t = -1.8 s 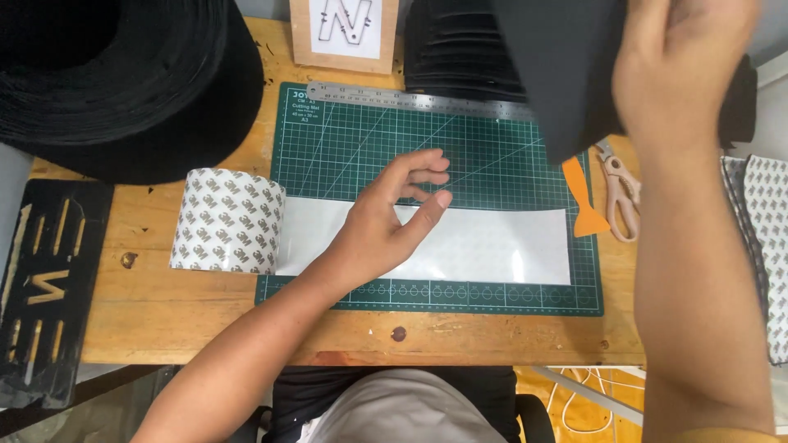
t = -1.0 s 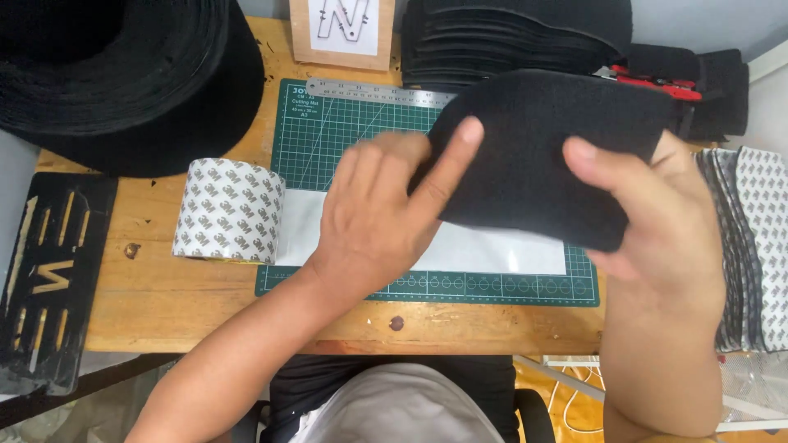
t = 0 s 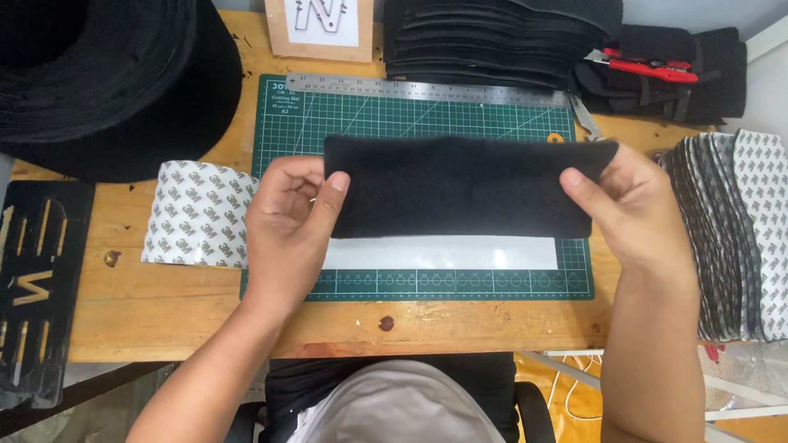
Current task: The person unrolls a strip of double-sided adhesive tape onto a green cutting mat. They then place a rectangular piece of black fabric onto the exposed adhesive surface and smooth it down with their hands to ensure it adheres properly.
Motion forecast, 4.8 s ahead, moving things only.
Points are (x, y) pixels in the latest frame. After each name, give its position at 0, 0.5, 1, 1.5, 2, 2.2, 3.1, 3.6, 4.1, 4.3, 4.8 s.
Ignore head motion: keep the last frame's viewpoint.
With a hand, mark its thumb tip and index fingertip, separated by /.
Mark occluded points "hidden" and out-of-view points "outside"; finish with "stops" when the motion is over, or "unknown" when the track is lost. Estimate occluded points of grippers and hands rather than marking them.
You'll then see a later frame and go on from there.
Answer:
black fabric piece: (462, 187) (449, 189) (451, 193) (452, 215) (450, 229) (450, 230) (452, 232) stops
left hand: (340, 181)/(333, 174) (333, 181)/(323, 173) (333, 181)/(325, 169) (339, 207)/(331, 184) (348, 241)/(339, 224) (348, 243)/(336, 232) (355, 248)/(348, 229) (361, 252)/(355, 229) stops
right hand: (567, 178)/(566, 156) (564, 175)/(551, 177) (562, 172)/(578, 192) (563, 237)/(568, 231) (555, 252)/(565, 250) (557, 248)/(564, 241) (554, 256)/(556, 241) stops

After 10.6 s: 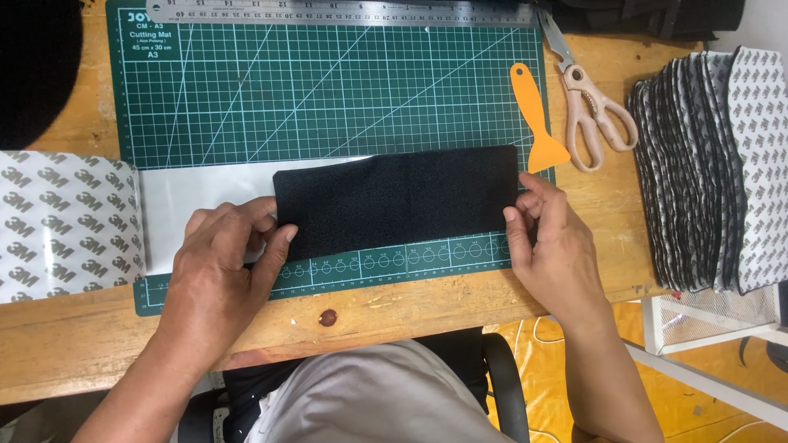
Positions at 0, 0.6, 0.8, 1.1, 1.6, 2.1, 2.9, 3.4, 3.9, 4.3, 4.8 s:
left hand: (289, 237)/(275, 212) (290, 237)/(277, 213) (291, 236)/(277, 213) (292, 234)/(279, 209) (293, 230)/(276, 200) (292, 226)/(278, 201) stops
right hand: (510, 215)/(527, 178) (508, 216)/(528, 181) (507, 215)/(527, 182) (507, 213)/(527, 196) (510, 214)/(529, 175) stops

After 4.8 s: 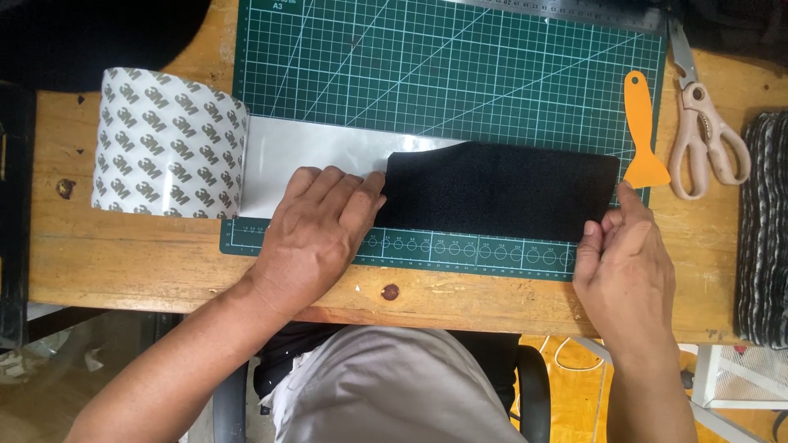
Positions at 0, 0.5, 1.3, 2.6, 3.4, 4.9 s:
left hand: (385, 194)/(379, 179) (383, 195)/(383, 173) (371, 196)/(386, 175) (383, 198)/(388, 176) (384, 198)/(387, 175) (369, 198)/(388, 177)
right hand: (593, 229)/(629, 192) (593, 230)/(632, 185) (593, 230)/(615, 217) (586, 240)/(582, 219) (591, 248)/(577, 222) (600, 244)/(582, 200)

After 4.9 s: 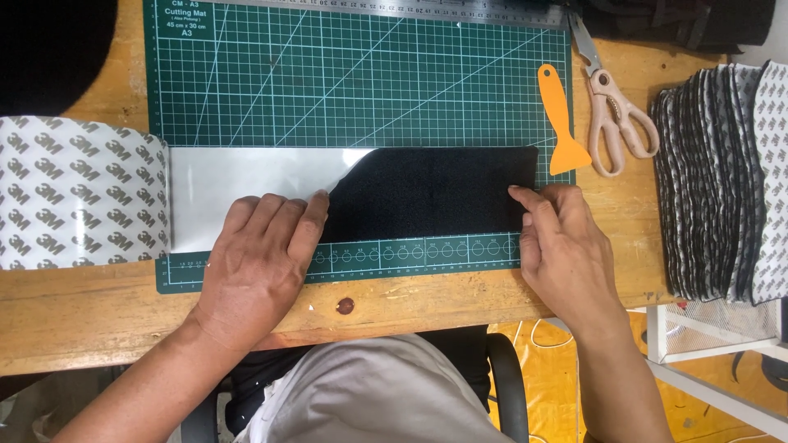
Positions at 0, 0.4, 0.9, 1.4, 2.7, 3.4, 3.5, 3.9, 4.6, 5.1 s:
right hand: (538, 229)/(516, 191) (535, 227)/(516, 181) (535, 229)/(516, 177) (531, 230)/(517, 172) (521, 229)/(528, 167) (526, 217)/(555, 171) (528, 218)/(560, 173) (561, 216)/(571, 181) (536, 220)/(534, 180) (445, 247)/(443, 182)

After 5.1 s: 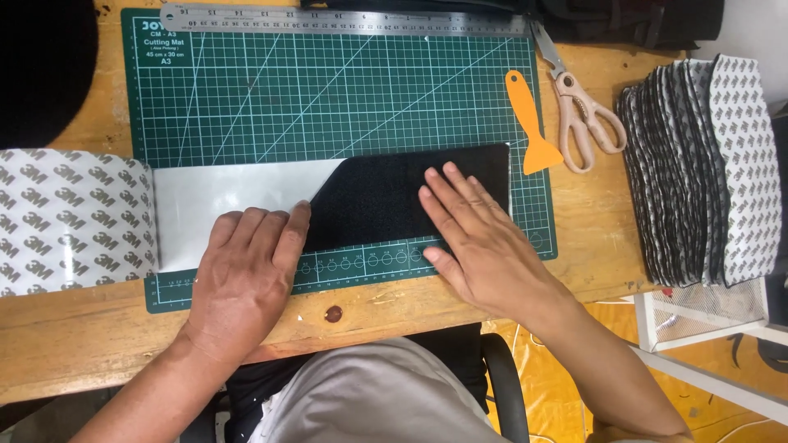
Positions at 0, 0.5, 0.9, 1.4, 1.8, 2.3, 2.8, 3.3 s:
right hand: (428, 250)/(421, 188) (450, 219)/(465, 158) (458, 214)/(464, 159) (456, 217)/(451, 169) (471, 224)/(398, 193) (418, 223)/(404, 169) (402, 205)/(397, 156) (400, 199)/(416, 147)

